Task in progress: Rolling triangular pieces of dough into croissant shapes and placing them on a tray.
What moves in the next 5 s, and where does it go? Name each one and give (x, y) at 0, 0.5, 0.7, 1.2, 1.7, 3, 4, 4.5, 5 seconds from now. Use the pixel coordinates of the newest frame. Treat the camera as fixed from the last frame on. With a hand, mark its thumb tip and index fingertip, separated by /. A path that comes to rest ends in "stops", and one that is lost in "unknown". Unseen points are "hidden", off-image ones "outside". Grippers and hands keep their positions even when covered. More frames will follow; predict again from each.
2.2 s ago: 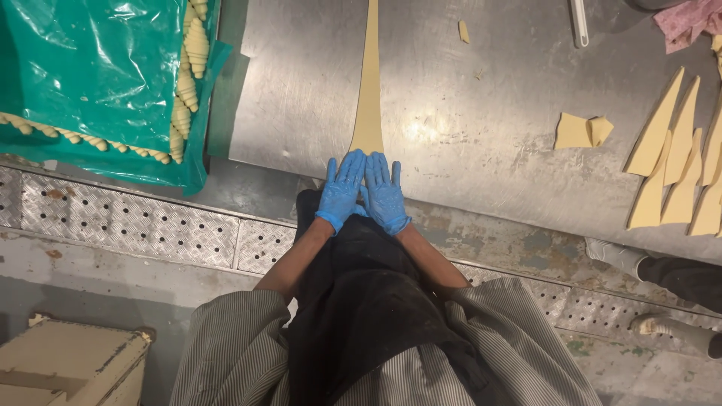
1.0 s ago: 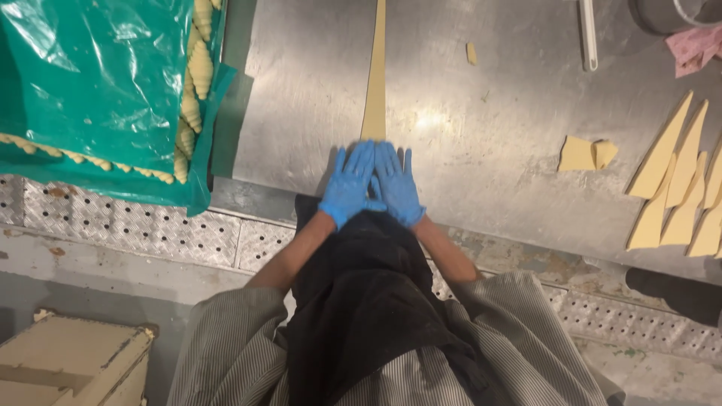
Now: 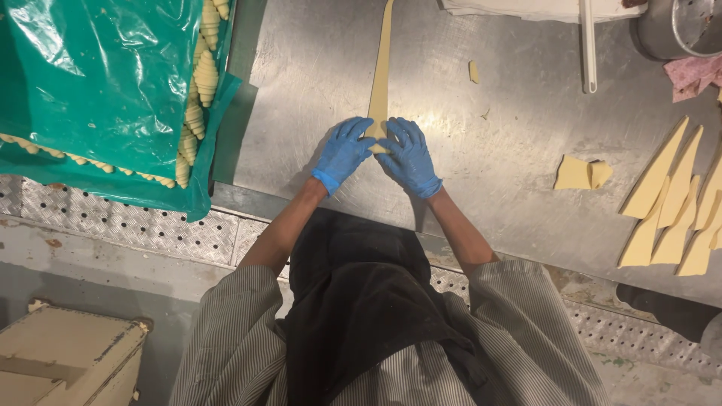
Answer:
dough triangle rolled into a croissant: (378, 126) (379, 108) (386, 120) (413, 156) (437, 198) (500, 217) (508, 218) (509, 221) (512, 224)
left hand: (369, 154)/(374, 140) (374, 137)/(388, 114) (382, 126)/(391, 102) (398, 161)/(408, 145) (428, 212)/(439, 177) (501, 233)/(511, 199) (506, 233)/(515, 202) (505, 237)/(514, 205) (511, 240)/(521, 204)
right hand: (376, 157)/(380, 141) (380, 139)/(383, 119) (385, 134)/(406, 98) (413, 168)/(414, 106) (442, 224)/(448, 152) (521, 241)/(532, 171) (525, 240)/(539, 174) (529, 239)/(542, 175) (531, 242)/(545, 176)

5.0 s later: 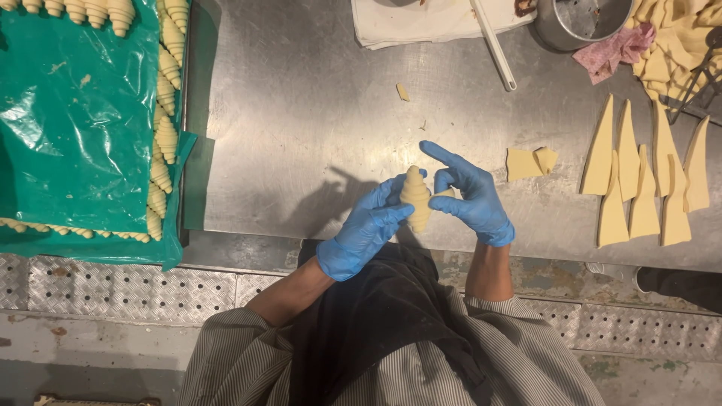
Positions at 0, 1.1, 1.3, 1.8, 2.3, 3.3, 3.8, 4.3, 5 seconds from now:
dough triangle rolled into a croissant: (416, 198) (420, 198) (418, 199) (410, 192) (281, 164) (2, 71) (38, 70) stops
left hand: (408, 209)/(417, 178) (410, 212)/(419, 181) (413, 212)/(421, 180) (403, 207)/(407, 175) (275, 176)/(276, 160) (16, 72)/outside (1, 74)/outside outside (8, 48)/outside
right hand: (426, 207)/(426, 148) (428, 198)/(436, 142) (428, 193)/(436, 142) (414, 173)/(424, 135) (380, 165)/(392, 129) (369, 141)/(378, 118) (366, 144)/(375, 121) (365, 142)/(373, 122) (448, 185)/(442, 188)

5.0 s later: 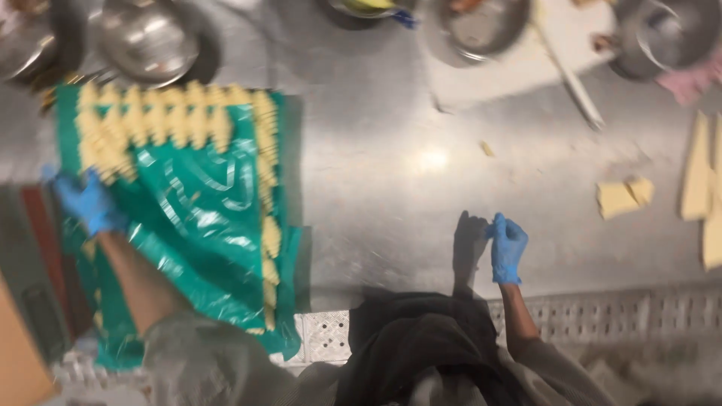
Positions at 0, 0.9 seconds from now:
left hand: (88, 176)/(39, 170) (475, 257)/(476, 249)
right hand: (497, 217)/(491, 220) (624, 199)/(636, 192)

